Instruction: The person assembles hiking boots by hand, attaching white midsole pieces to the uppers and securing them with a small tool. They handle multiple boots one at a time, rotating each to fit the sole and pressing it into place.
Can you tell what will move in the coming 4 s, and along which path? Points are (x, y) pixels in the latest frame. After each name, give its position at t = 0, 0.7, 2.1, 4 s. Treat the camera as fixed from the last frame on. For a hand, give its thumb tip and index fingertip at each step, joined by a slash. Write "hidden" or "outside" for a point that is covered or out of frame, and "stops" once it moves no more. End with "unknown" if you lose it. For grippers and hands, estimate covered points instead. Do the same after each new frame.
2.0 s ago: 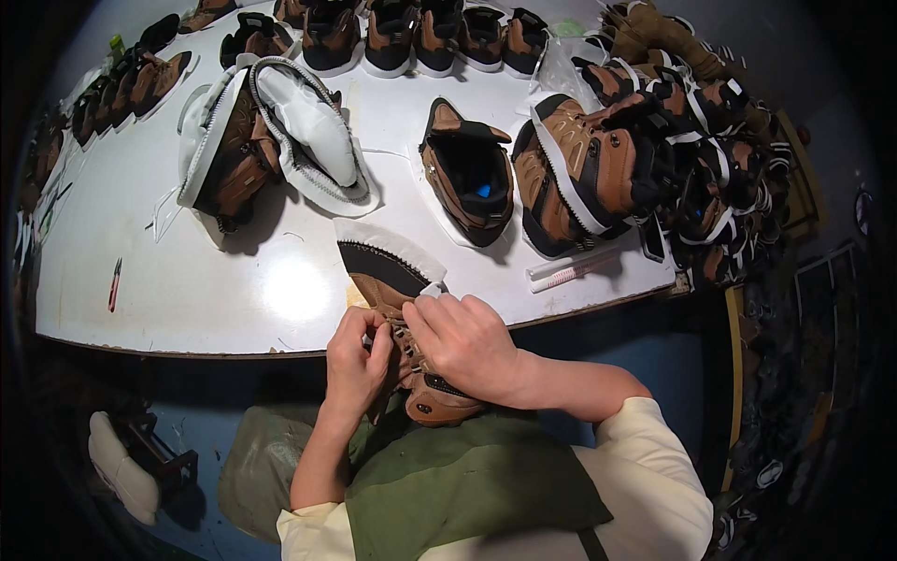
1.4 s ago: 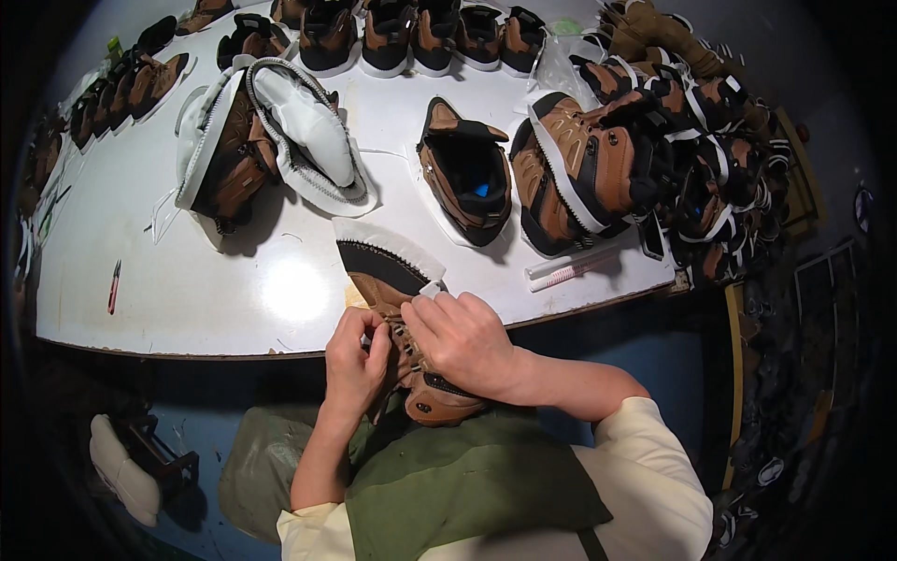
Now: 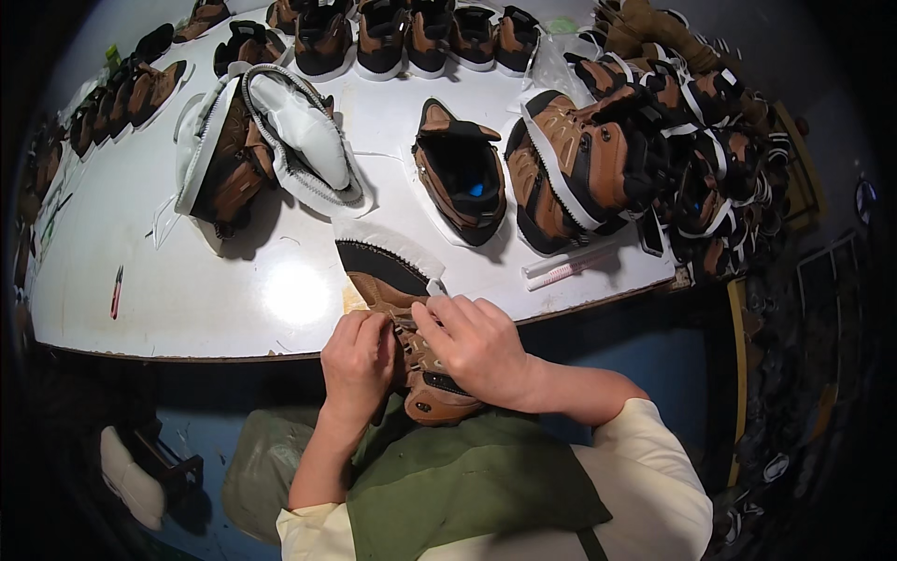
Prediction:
small red-handled thread snips: (404, 318) hidden (506, 283) (481, 234)
left hand: (382, 328)/(382, 319) (378, 326)/(376, 325) (355, 410)/(351, 414) (341, 254)/(346, 269)
right hand: (439, 334)/(425, 305) (427, 335)/(413, 309) (462, 301)/(482, 260) (460, 243)/(448, 247)

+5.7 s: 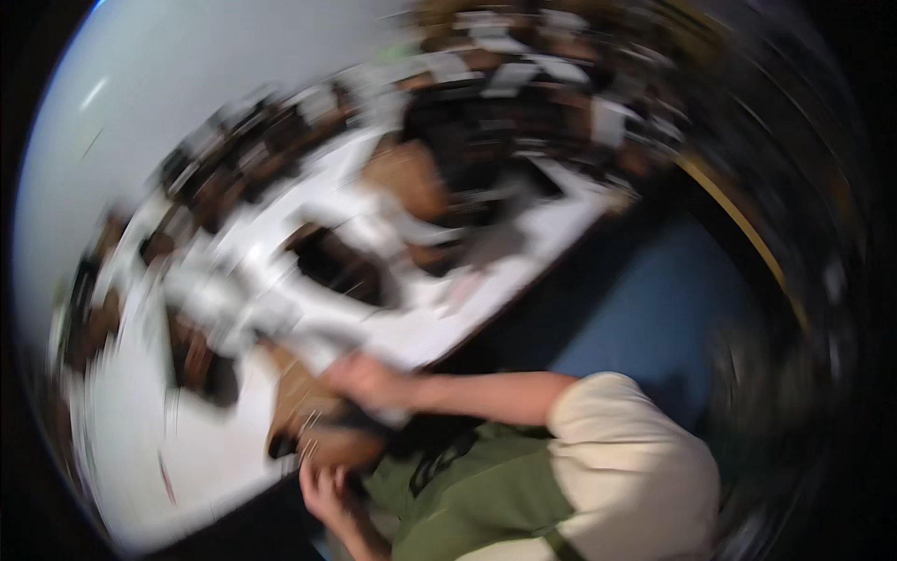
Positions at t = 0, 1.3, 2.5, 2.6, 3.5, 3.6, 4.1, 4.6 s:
brown and black hiking boot upper with white edging: (320, 414) (237, 419) (303, 392) (306, 385) (318, 358) stops
small red-handled thread snips: hidden (324, 373) (399, 374) (393, 359) (391, 344) (392, 341) (377, 332) (377, 331)
left hand: (321, 461)/(311, 445) (302, 463)/(277, 453) (306, 441)/(303, 415) (312, 438)/(307, 411) (346, 385)/(335, 379) (334, 391)/(324, 387) (336, 373)/(328, 371) (308, 376)/(302, 378)
right hand: (330, 387)/(325, 383) (320, 379)/(318, 377) (377, 387)/(378, 373) (372, 380)/(374, 367) (373, 366)/(369, 356) (374, 365)/(370, 353) (353, 355)/(354, 346) (361, 355)/(357, 350)

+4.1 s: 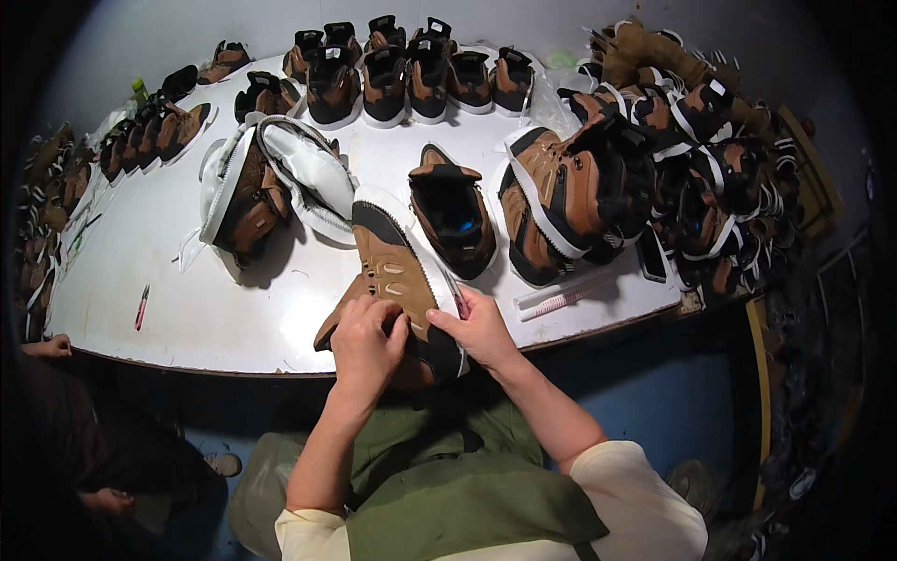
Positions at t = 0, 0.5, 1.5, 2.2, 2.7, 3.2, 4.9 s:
small red-handled thread snips: (461, 303) (460, 302) (462, 308) (456, 337) (436, 332) (451, 329) (438, 326)
left hand: (399, 318)/(393, 312) (370, 305)/(364, 305) (419, 335)/(420, 327) (415, 329)/(415, 323) (416, 330)/(416, 323) (416, 331)/(417, 321) (415, 323)/(417, 321)
right hand: (427, 311)/(430, 303) (433, 315)/(429, 308) (435, 327)/(432, 306) (460, 348)/(465, 314) (449, 343)/(450, 317) (459, 345)/(465, 319) (455, 340)/(453, 316)

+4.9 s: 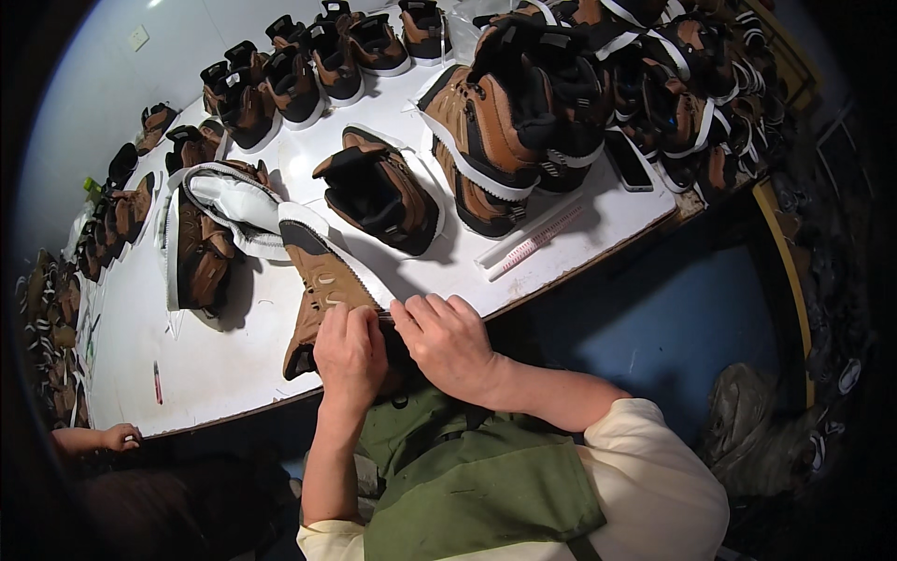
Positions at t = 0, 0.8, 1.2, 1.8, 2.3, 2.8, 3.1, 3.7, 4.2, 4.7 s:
brown and black hiking boot upper with white edging: (336, 295) (336, 297) (352, 303) (344, 315) (342, 306) (343, 307) (345, 308) (338, 317) (320, 331) (294, 340)
small red-handled thread snips: (388, 318) (413, 301) (427, 292) (422, 288) (394, 253) (408, 258) (411, 260) (396, 254) (407, 287) (403, 325)
left hand: (370, 320)/(368, 319) (373, 320)/(369, 318) (326, 359)/(325, 358) (338, 408)/(343, 402) (383, 385)/(366, 365) (390, 400)/(370, 378) (395, 405)/(375, 381) (377, 401)/(362, 378) (343, 397)/(336, 371) (285, 382)/(294, 355)
right hand: (411, 327)/(400, 304) (412, 328)/(400, 306) (419, 306)/(424, 274) (388, 307)/(399, 279) (369, 270)/(366, 267) (388, 278)/(373, 273) (391, 280)/(378, 277) (379, 272)/(365, 281) (375, 311)/(381, 276) (378, 332)/(386, 318)

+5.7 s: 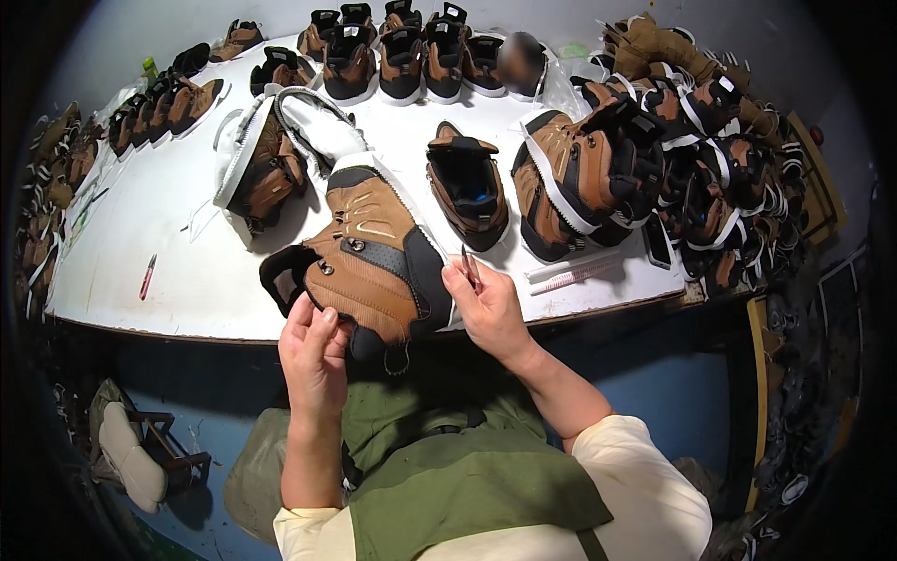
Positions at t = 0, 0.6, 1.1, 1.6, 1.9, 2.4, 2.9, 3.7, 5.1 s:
brown and black hiking boot upper with white edging: (369, 262) (363, 269) (363, 270) (362, 269) (361, 269) (361, 271) stops
small red-handled thread snips: (471, 271) (449, 288) (432, 360) (440, 354) (450, 348) (449, 346) (461, 296) (442, 320) (439, 324)
left hand: (326, 308)/(329, 278) (375, 325)/(335, 284) (373, 320)/(335, 283) (373, 317)/(339, 284) (377, 319)/(343, 284) (375, 320)/(344, 286) (359, 324)/(337, 287) (370, 355)/(342, 324) (361, 348)/(340, 310)
right hand: (445, 271)/(446, 285) (423, 290)/(427, 285) (415, 341)/(404, 326) (431, 335)/(414, 324) (425, 336)/(416, 327) (418, 339)/(414, 328) (425, 318)/(431, 304) (401, 338)/(419, 337) (399, 343)/(415, 339)

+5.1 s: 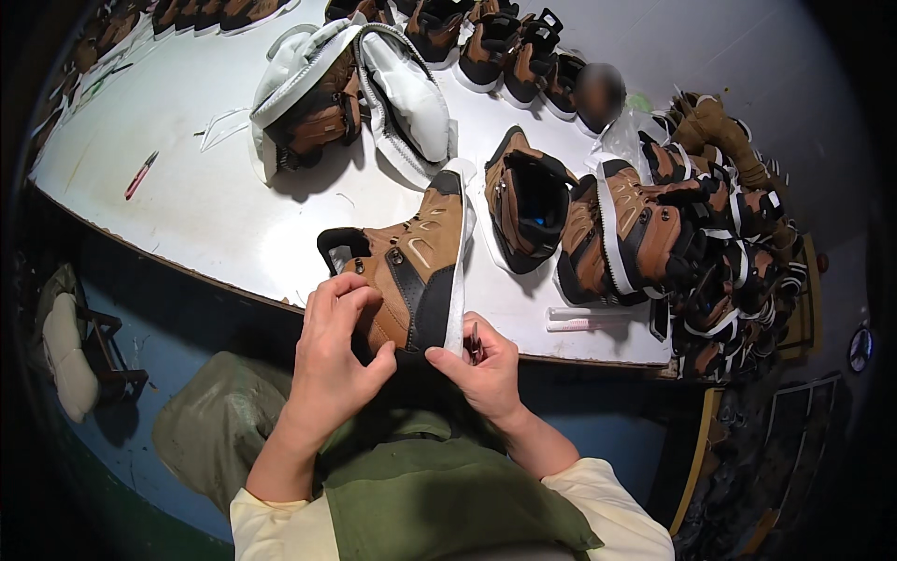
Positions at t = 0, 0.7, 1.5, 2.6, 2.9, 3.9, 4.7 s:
brown and black hiking boot upper with white edging: (411, 266) (409, 262) (407, 263) (410, 266) (411, 266) (426, 265) (435, 260)
small red-handled thread snips: (474, 342) (480, 336) (477, 334) (481, 336) (483, 335) (505, 331) (538, 320)
left hand: (382, 345)/(373, 297) (384, 357)/(394, 341) (393, 357)/(393, 341) (399, 361)/(394, 350) (397, 361)/(389, 351) (391, 352)/(359, 314) (433, 339)/(395, 264)
right hand: (426, 351)/(441, 349) (431, 347)/(442, 341) (430, 343)/(443, 339) (435, 342)/(448, 342) (435, 343)/(448, 340) (457, 337)/(469, 334) (485, 333)/(495, 323)

